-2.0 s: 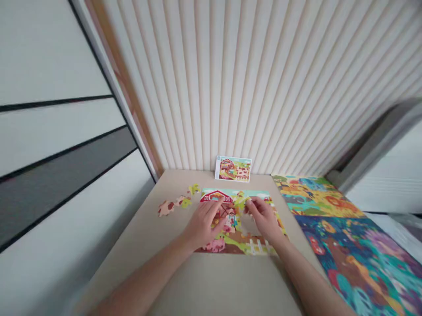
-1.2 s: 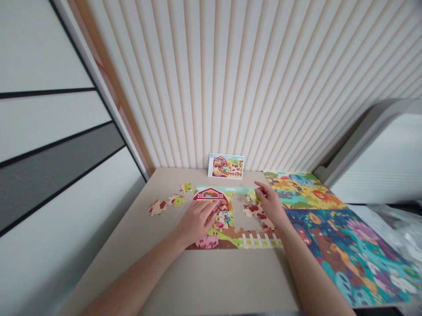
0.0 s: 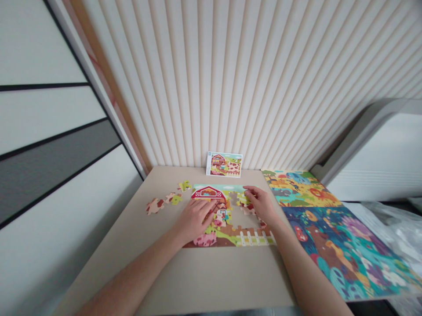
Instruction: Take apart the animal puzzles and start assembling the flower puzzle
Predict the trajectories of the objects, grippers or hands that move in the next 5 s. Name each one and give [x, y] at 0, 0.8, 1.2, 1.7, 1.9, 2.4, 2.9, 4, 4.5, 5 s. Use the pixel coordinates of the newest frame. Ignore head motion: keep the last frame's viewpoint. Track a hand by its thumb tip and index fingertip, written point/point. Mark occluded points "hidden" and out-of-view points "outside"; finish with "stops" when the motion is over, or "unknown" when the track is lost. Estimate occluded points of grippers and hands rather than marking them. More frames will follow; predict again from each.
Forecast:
yellow-green puzzle piece: [242, 199] [208, 198] stops
cow face puzzle piece: hidden hidden hidden [245, 200] [242, 200] [238, 200] [238, 199] [234, 200] [236, 211] [237, 207]
left hand: [213, 213]/[219, 203] [208, 207]/[206, 195] stops
right hand: [247, 191]/[243, 189] [221, 224]/[217, 203] [230, 216]/[227, 196] [249, 204]/[246, 190] [247, 204]/[242, 194] [242, 204]/[237, 195] [244, 201]/[239, 193] [238, 204]/[234, 195] [241, 212]/[235, 205] [241, 210]/[236, 203]

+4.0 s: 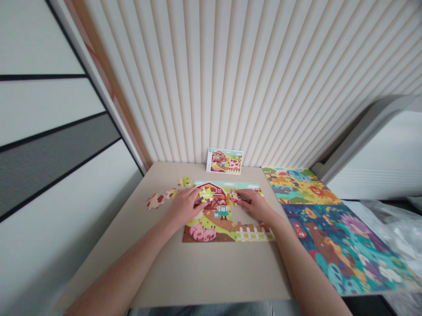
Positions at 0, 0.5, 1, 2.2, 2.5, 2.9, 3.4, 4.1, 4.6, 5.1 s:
yellow-green puzzle piece: [207, 194] [206, 193] [206, 194] [207, 195] [211, 197] [220, 205] [249, 189] [234, 193] [230, 195] [231, 196]
cow face puzzle piece: [234, 197] [236, 207] stops
left hand: [205, 202]/[203, 192] [205, 203]/[202, 192] [205, 203]/[203, 192] [206, 204]/[204, 193] [208, 206]/[207, 194] [217, 216]/[217, 200] [209, 208]/[212, 206] stops
right hand: [238, 201]/[235, 192] [241, 209]/[235, 202] [241, 206]/[236, 199] [236, 206]/[233, 206] [238, 201]/[233, 201] [227, 205]/[222, 199] [254, 189]/[254, 186] [241, 194]/[239, 191] [240, 198]/[232, 192] [242, 201]/[233, 197]

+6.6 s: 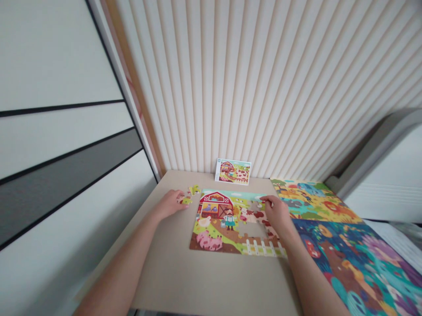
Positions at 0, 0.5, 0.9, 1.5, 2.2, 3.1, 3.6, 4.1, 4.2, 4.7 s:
green and cream puzzle piece: [184, 200] [187, 193] [222, 204] [239, 212] [243, 219] [243, 226] [242, 226] [242, 226] [242, 226] hidden
brown-spotted cow puzzle piece: [167, 207] [167, 207] [167, 207] [167, 207] [167, 207] [167, 207] [167, 207] [170, 206] [170, 206] [208, 199]
left hand: [188, 205]/[185, 196] [189, 194]/[185, 190] [220, 208]/[219, 195] [226, 221]/[230, 215] [227, 227]/[232, 227] [235, 241]/[245, 235] [204, 210]/[205, 207] [175, 209]/[167, 206] [175, 209]/[167, 206] [208, 199]/[207, 200]
right hand: [268, 201]/[261, 199] [266, 202]/[257, 200] [244, 209]/[236, 206] [242, 206]/[238, 203] [243, 219]/[243, 222] [251, 226]/[251, 227] [253, 204]/[252, 207] [266, 195]/[265, 198] [268, 195]/[266, 197] [249, 202]/[246, 206]

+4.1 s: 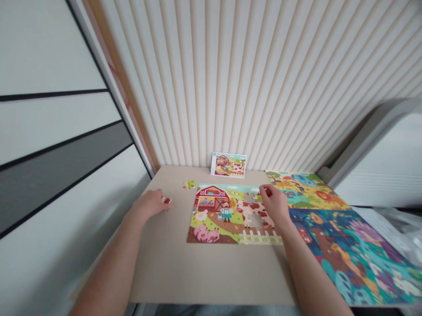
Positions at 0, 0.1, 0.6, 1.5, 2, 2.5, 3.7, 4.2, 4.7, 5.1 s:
brown-spotted cow puzzle piece: [165, 202] [165, 202] [204, 193] [252, 203] [255, 216] stops
lime green puzzle piece: [190, 184] [190, 184] [190, 184] [190, 184] [190, 184] [190, 184] [191, 185] [206, 190] [238, 213] [240, 208]
left hand: [171, 205]/[162, 202] [171, 205]/[162, 202] [204, 193]/[203, 194] [221, 219]/[226, 215] [221, 218]/[227, 216] [221, 218]/[227, 216] [189, 189]/[189, 180] [208, 195]/[206, 185] [232, 223]/[234, 207] [226, 215]/[231, 204]
right hand: [261, 187]/[260, 190] [263, 187]/[262, 189] [245, 195]/[242, 199] [258, 202]/[253, 200] [260, 212]/[255, 215] [261, 214]/[255, 215] [254, 216]/[251, 222] [250, 216]/[243, 217] [244, 212]/[247, 223] [249, 207]/[247, 208]

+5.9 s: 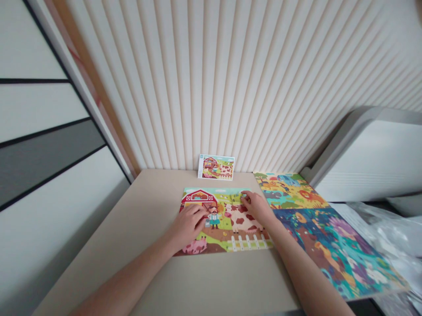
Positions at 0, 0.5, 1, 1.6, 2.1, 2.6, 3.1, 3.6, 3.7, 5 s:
farm jigsaw puzzle: [222, 220] [222, 220] [221, 221] [221, 221] [223, 219] [222, 218] [228, 208] [233, 197] stops
farm picture reference card: [216, 168] [216, 168] [216, 168] [216, 168] [216, 168] [216, 167] [215, 168] [225, 163] [227, 163] [235, 164]
left hand: [204, 219]/[211, 217] [205, 219]/[211, 217] [192, 207]/[193, 196] [210, 232]/[218, 213] [211, 228]/[218, 210] [200, 232]/[206, 207] [209, 221]/[213, 198] [217, 208]/[220, 188] [217, 207]/[220, 188] [218, 203]/[220, 186]
right hand: [243, 198]/[241, 194] [241, 203]/[236, 203] [252, 199]/[251, 192] [239, 208]/[240, 194] [239, 206]/[240, 193] [228, 177]/[225, 174] [229, 170]/[228, 171] [239, 164]/[240, 169] [241, 164]/[242, 169] [247, 163]/[251, 169]

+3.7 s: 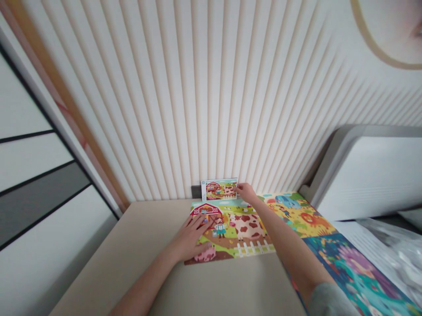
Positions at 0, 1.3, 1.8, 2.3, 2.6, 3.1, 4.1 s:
farm picture reference card: [220, 190] [229, 189] stops
left hand: [210, 245]/[212, 220] [210, 240]/[212, 217] [209, 238]/[212, 219] [207, 234]/[210, 221] [203, 233]/[207, 226] [194, 254]/[198, 241] [195, 253]/[198, 239]
right hand: [235, 188]/[237, 193] [241, 187]/[246, 192] [243, 188]/[248, 194] [248, 217]/[246, 220] [265, 285]/[256, 270] [258, 277]/[257, 258] [258, 279]/[256, 257]

